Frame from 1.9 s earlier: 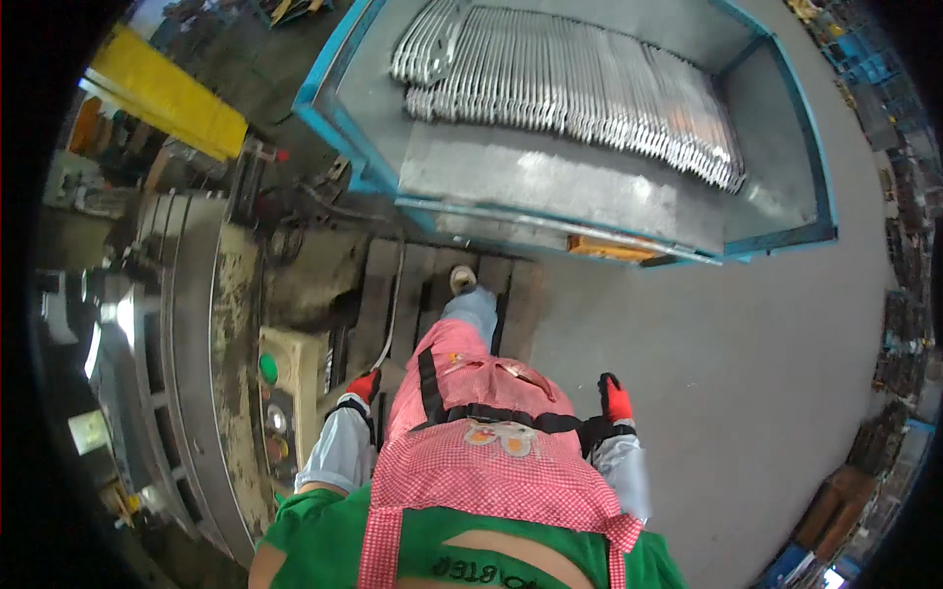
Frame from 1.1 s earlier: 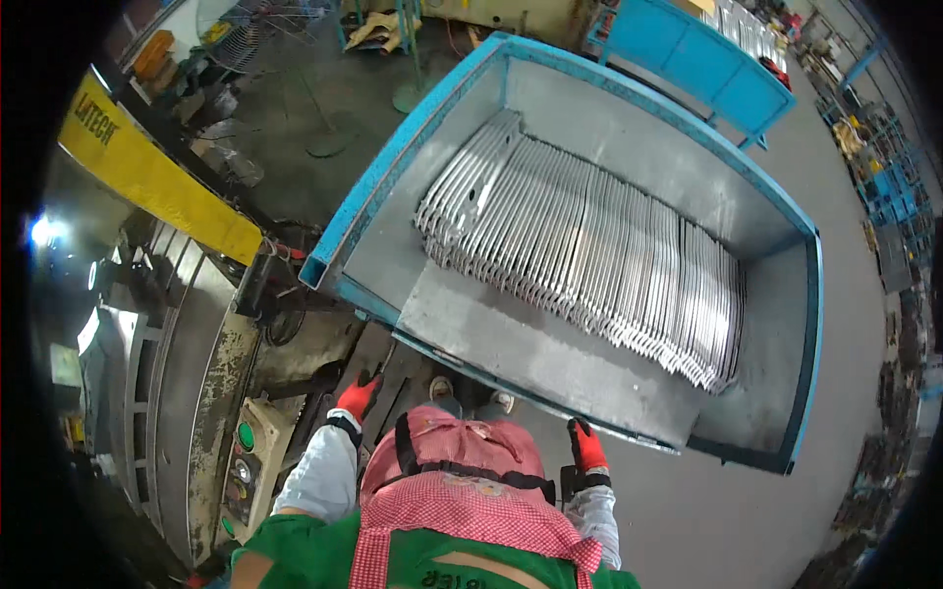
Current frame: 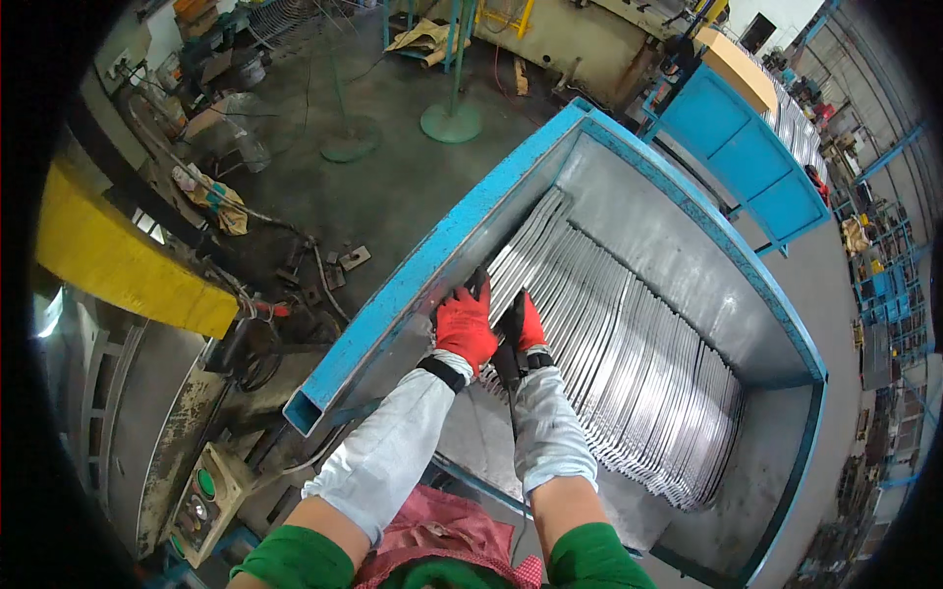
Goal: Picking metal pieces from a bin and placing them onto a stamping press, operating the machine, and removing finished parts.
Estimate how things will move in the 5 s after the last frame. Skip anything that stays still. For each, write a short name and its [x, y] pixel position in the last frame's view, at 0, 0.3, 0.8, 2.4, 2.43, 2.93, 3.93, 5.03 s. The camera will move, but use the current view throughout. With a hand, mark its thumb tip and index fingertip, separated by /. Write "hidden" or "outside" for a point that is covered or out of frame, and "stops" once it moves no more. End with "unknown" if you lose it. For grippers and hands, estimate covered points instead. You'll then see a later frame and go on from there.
stack of stamped metal brackets: [514, 262] [484, 349] [452, 436] [179, 467] [179, 468] [163, 448] [145, 427] [146, 422]
left hand: [495, 335]/[478, 278] [445, 449]/[421, 388] [392, 526]/[386, 468] [233, 548]/[201, 524] [227, 543]/[201, 517] [180, 486]/[180, 465] [145, 466]/[127, 453] [145, 489]/[115, 474]
right hand: [514, 294]/[510, 296] [516, 385]/[495, 371] [477, 440]/[462, 423] [184, 512]/[182, 502] [177, 506]/[177, 498] [149, 457]/[153, 453] [151, 432]/[121, 400] [147, 438]/[117, 405]

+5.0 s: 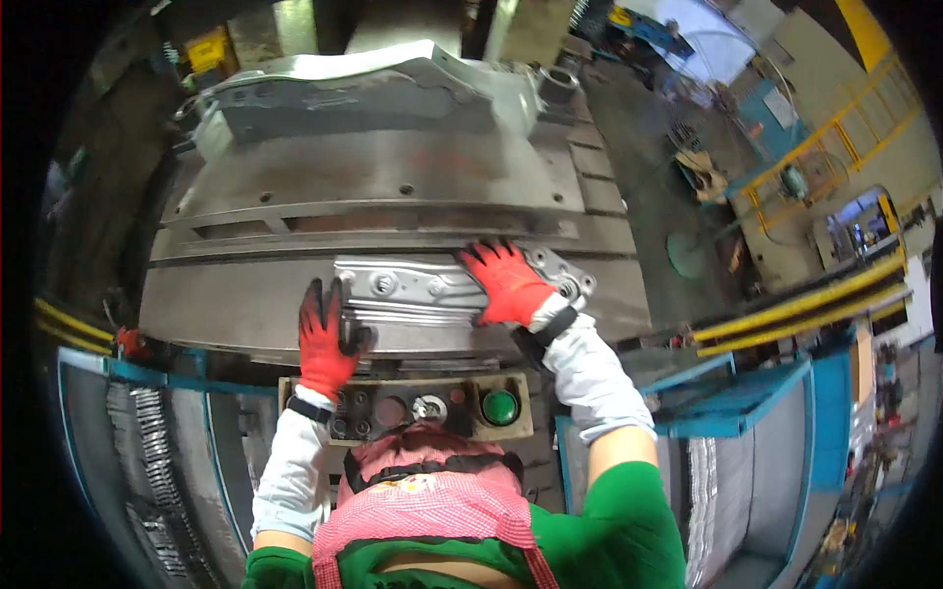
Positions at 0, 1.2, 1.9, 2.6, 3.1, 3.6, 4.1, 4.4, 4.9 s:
stamped metal bracket: [460, 284] [347, 98] stops
left hand: [365, 344]/[336, 291] [272, 435]/[236, 413] [305, 414]/[283, 405] [322, 411]/[284, 394] [321, 414]/[282, 387] [322, 415]/[281, 388] [321, 411]/[281, 385] [315, 411]/[281, 384] [301, 199]/[282, 153]
right hand: [481, 325]/[466, 257] [363, 126]/[341, 72] [461, 325]/[494, 270] [522, 409]/[547, 396] [515, 414]/[528, 398] [510, 410]/[533, 399] [509, 408]/[527, 402] [520, 407]/[536, 392] [488, 330]/[472, 263]

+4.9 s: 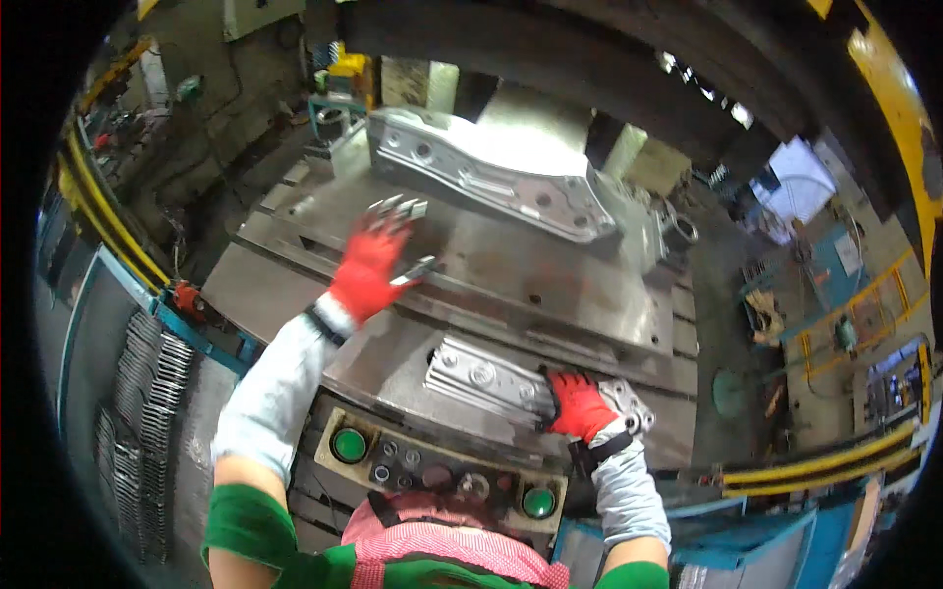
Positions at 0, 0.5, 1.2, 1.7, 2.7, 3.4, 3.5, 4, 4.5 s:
stamped metal bracket: [495, 183] [490, 181] [326, 336] stops
stamped metal bracket: hidden hidden hidden [543, 305] [489, 184] [481, 185] stops
left hand: [421, 269]/[415, 219] [492, 170]/[499, 164] [328, 328]/[335, 314] [293, 350]/[262, 309] [316, 449]/[289, 410] [352, 453]/[318, 419] [351, 453]/[316, 417] [351, 447]/[317, 411] [350, 443]/[316, 409]
right hand: [548, 430]/[552, 369] [543, 429]/[545, 369] [551, 428]/[555, 364] [551, 355]/[562, 287] [500, 206]/[495, 154] [546, 509]/[555, 494] [539, 502]/[563, 492] [533, 497]/[561, 489] [533, 493]/[560, 487]

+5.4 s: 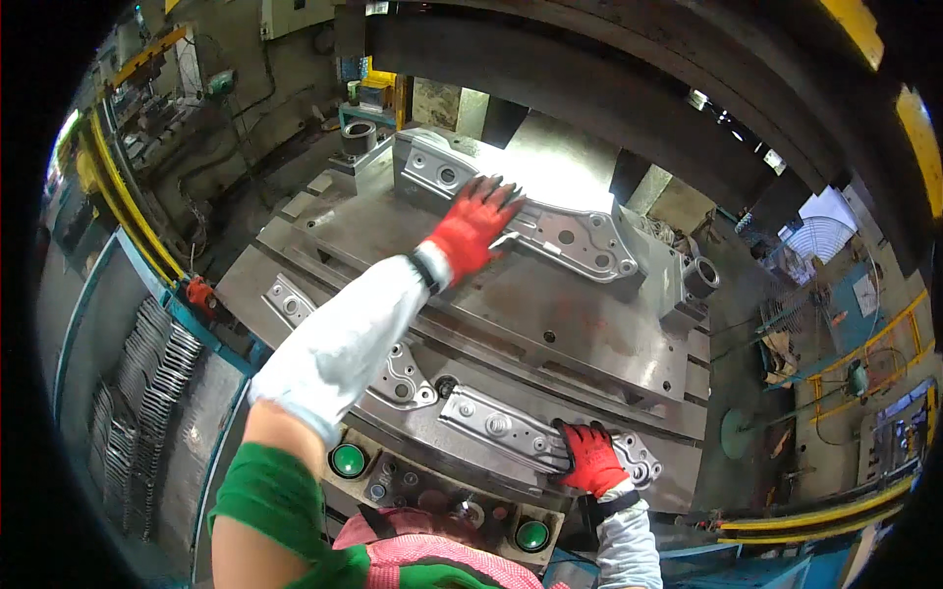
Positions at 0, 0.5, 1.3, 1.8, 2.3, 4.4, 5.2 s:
stamped metal bracket: [516, 216] [425, 250] [354, 343] [352, 351] stops
stamped metal bracket: hidden hidden [552, 274] [518, 223] [523, 217] stops
left hand: [508, 242]/[520, 200] [427, 237]/[455, 221] [352, 340]/[362, 302] [295, 439]/[290, 412] [311, 470]/[302, 447] [353, 455]/[327, 416] [527, 226]/[544, 194]
right hand: [555, 480]/[562, 421] [569, 490]/[572, 429] [554, 315]/[562, 249] [495, 236]/[498, 176] [536, 236]/[538, 183] [532, 533]/[554, 525] [555, 482]/[564, 426]

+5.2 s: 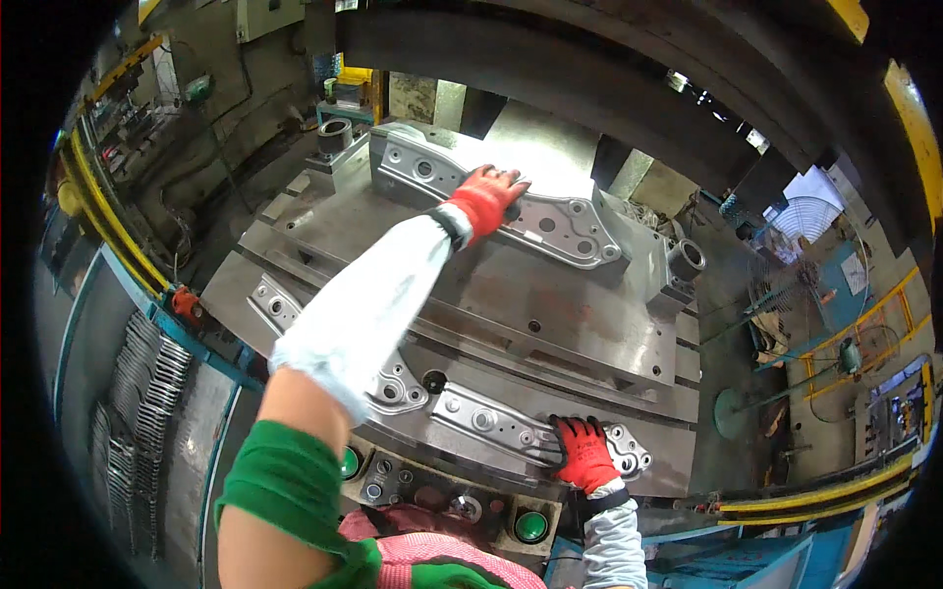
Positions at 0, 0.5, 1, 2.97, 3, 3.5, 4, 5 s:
stamped metal bracket: [501, 205] [376, 287] [351, 342] [347, 353] stops
stamped metal bracket: hidden hidden [568, 400] [505, 207] stops
left hand: [510, 216]/[526, 183] [365, 274]/[386, 261] [348, 344]/[366, 303] [354, 463]/[321, 419] [353, 463]/[321, 419] [348, 460]/[319, 418] [346, 456]/[316, 417] [514, 200]/[522, 190]
right hand: [551, 473]/[556, 417] [552, 475]/[563, 416] [579, 448]/[599, 385] [530, 524]/[557, 512] [529, 524]/[556, 512] [526, 523]/[553, 513] [531, 524]/[550, 520] [548, 474]/[556, 419]

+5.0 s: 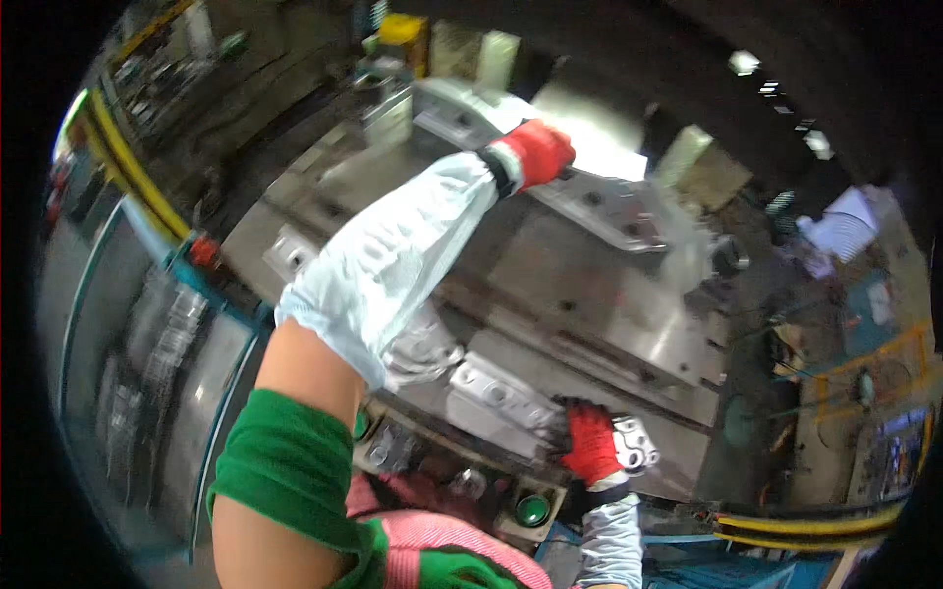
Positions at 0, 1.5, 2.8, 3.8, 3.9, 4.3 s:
stamped metal bracket: [545, 174] [358, 311] stops
stamped metal bracket: [548, 420] [536, 175] [550, 184] stops
left hand: [553, 168]/[561, 158] [286, 434]/[272, 404] [353, 427]/[324, 383] [352, 420]/[324, 376] [362, 417]/[338, 370] [320, 389]/[296, 369]
right hand: [556, 458]/[571, 402] [524, 205]/[536, 144] [530, 507]/[558, 502] [523, 498]/[546, 493] [532, 499]/[553, 494] [591, 502]/[635, 500]

